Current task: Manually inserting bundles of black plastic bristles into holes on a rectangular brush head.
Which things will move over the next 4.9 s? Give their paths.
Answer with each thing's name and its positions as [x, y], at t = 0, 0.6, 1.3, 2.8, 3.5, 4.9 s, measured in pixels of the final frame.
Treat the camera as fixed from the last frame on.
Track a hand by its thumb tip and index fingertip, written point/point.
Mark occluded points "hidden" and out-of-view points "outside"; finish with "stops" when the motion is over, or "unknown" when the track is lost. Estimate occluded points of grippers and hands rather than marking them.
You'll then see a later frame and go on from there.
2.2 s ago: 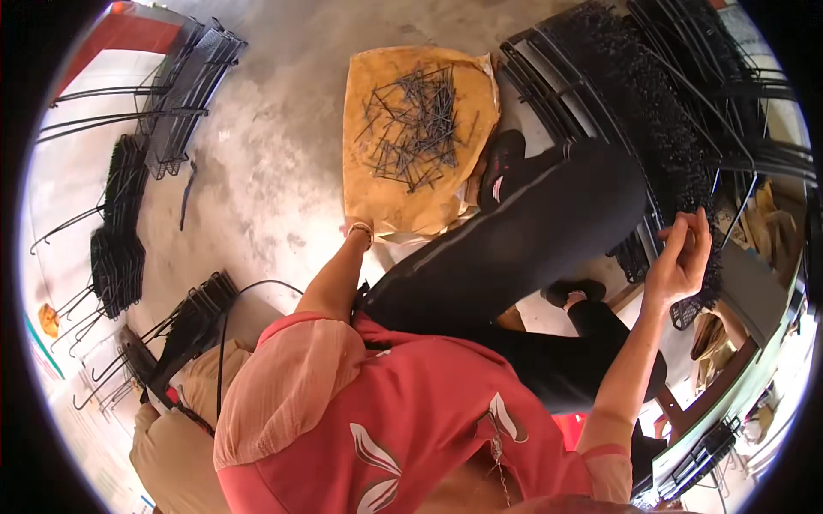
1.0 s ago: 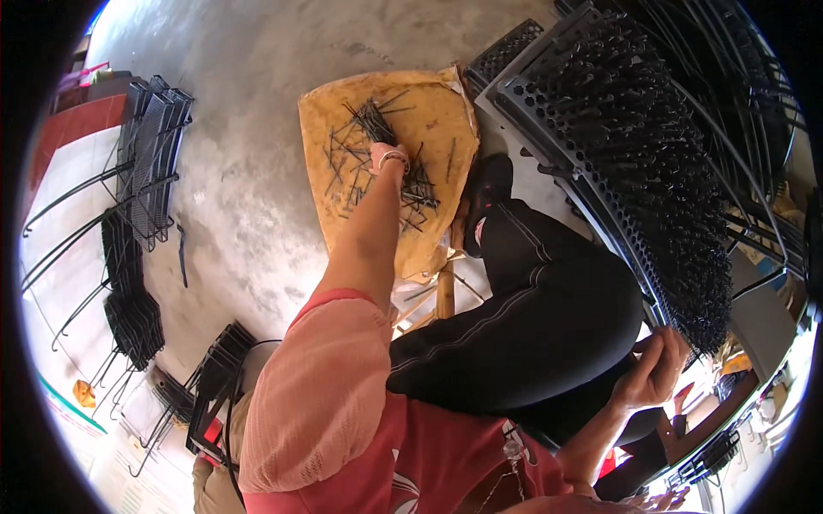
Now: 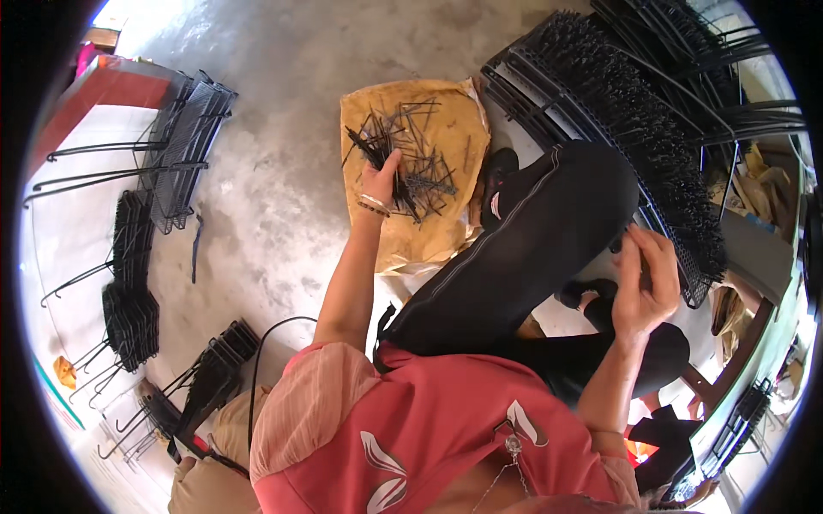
bundle of black plastic bristles: [385, 170] [310, 332] [371, 342] [462, 287] [463, 256] [635, 305]
left hand: [395, 152]/[394, 159] [409, 196]/[407, 185] [440, 204]/[444, 190] [383, 117]/[391, 117] [404, 85]/[395, 77] [552, 234]/[591, 164]
right hand: [627, 240]/[629, 222] [443, 45]/[392, 75] [449, 71]/[429, 84] [480, 83]/[448, 93] [462, 99]/[413, 108] [582, 164]/[545, 158]

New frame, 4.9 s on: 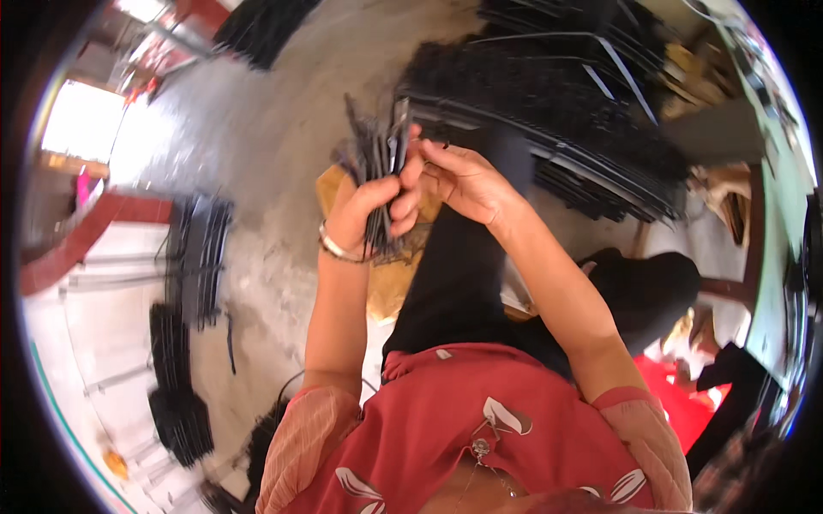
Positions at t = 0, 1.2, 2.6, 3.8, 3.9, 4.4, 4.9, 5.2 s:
bundle of black plastic bristles: [379, 173] [589, 218] [589, 218] [589, 226] stops
left hand: [386, 186]/[411, 133] [602, 231]/[606, 226] [604, 232]/[604, 229] [602, 237]/[607, 232] [603, 242]/[611, 235] [601, 244]/[608, 218] stops
right hand: [432, 139]/[409, 151] [648, 141]/[649, 135] [638, 147]/[647, 132] [682, 161]/[679, 155] [675, 159]/[673, 153] [667, 157]/[668, 153] [660, 158]/[664, 152] [657, 159]/[660, 151]

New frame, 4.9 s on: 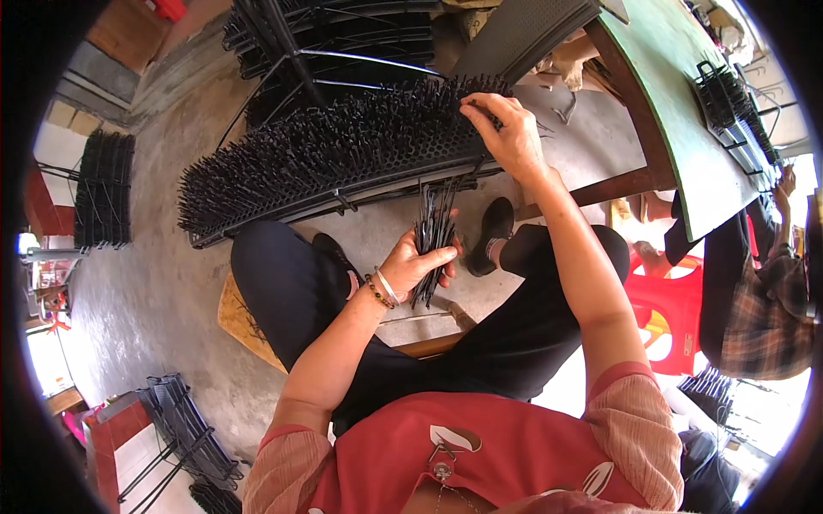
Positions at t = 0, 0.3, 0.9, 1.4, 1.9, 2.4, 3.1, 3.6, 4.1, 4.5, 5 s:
single black plastic bristle: hidden hidden hidden hidden hidden hidden [447, 194] [493, 135] [503, 105] hidden hidden
right hand: [470, 110]/[471, 99] [467, 113]/[467, 101] [469, 110]/[471, 102] [479, 105]/[481, 99] [479, 107]/[484, 109] [475, 106]/[483, 108] [455, 169]/[455, 168] [511, 105]/[501, 108] [506, 89]/[504, 85] [504, 89]/[503, 84] [490, 106]/[490, 98]

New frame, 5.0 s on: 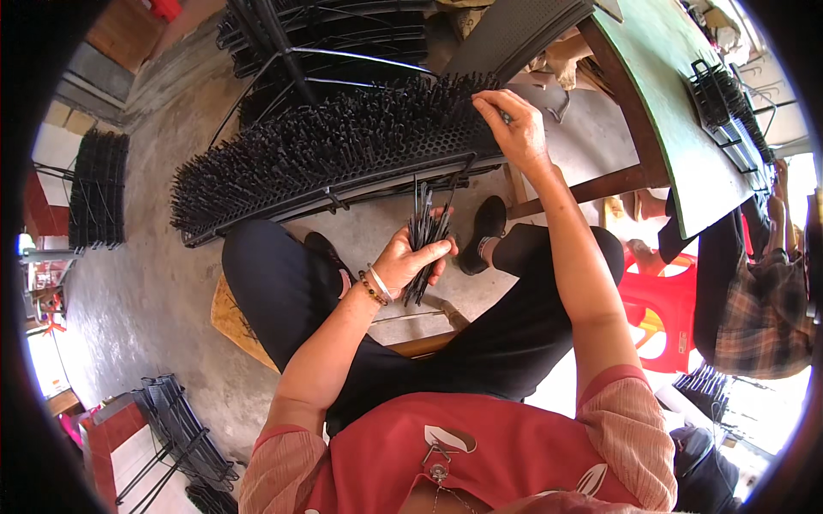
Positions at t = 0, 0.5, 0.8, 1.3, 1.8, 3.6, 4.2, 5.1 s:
single black plastic bristle: hidden hidden hidden hidden hidden [434, 208] [502, 102] hidden
left hand: [448, 246]/[450, 212] [449, 246]/[450, 212] [449, 244]/[452, 219] [446, 242]/[450, 213] [449, 248]/[455, 226] [453, 265]/[459, 220] [449, 256]/[456, 229] [450, 257]/[456, 231]
right hand: [482, 104]/[481, 96] [479, 107]/[478, 100] [481, 104]/[483, 97] [440, 177]/[440, 184] [505, 95]/[510, 78] [442, 173]/[435, 183] [508, 87]/[508, 83] [491, 110]/[493, 103]

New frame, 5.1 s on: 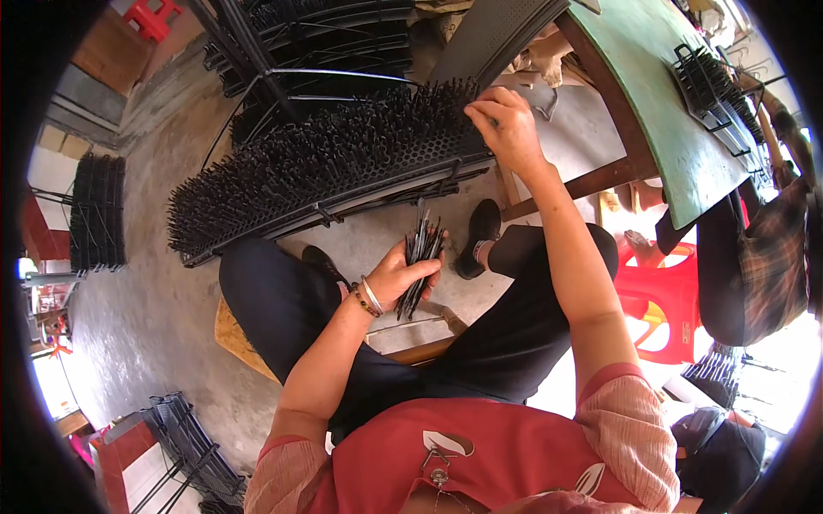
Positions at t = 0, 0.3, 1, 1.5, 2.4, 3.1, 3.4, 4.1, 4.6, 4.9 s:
bundle of black plastic bristles: [420, 261] [418, 258] [420, 260] [405, 250] [413, 258] [415, 258] [416, 261] [408, 249] [417, 258] [415, 257]
single black plastic bristle: hidden hidden [441, 176] [431, 239] [486, 106] hidden hidden hidden hidden hidden
single black plastic bristle: hidden hidden hidden hidden hidden hidden hidden [418, 218] [504, 100] [493, 100]
left hand: [439, 263]/[445, 237] [437, 255]/[443, 231] [438, 262]/[444, 237] [422, 233]/[424, 228] [430, 248]/[435, 231] [432, 257]/[439, 241] [431, 256]/[439, 242] [422, 240]/[426, 225] [435, 257]/[440, 238] [431, 253]/[438, 239]
right hand: [471, 114]/[472, 107] [469, 110]/[469, 99] [462, 134]/[456, 140] [426, 198]/[430, 204] [491, 90]/[493, 85] [475, 96]/[479, 88] [470, 102]/[471, 92] [424, 201]/[430, 206] [521, 81]/[519, 80] [497, 86]/[498, 84]

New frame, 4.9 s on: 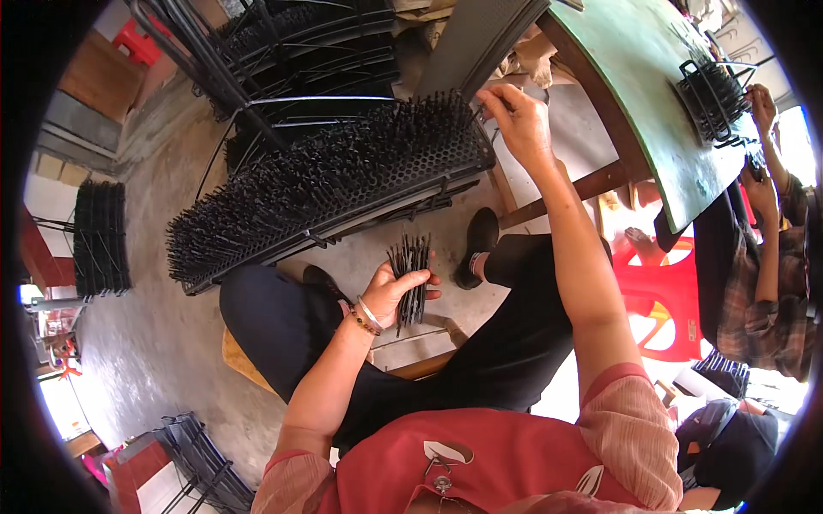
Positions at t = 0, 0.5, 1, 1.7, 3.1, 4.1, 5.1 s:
left hand: [426, 273]/[432, 258] [425, 274]/[431, 260] [424, 264]/[426, 257] [425, 269]/[426, 256] [422, 270]/[426, 254] [422, 271]/[424, 256] [411, 258]/[414, 246]
right hand: [482, 97]/[484, 95] [465, 104]/[472, 101] [465, 120]/[469, 110] [475, 114]/[480, 110] [481, 95]/[489, 86] [477, 118]/[480, 112] [494, 116]/[492, 116]

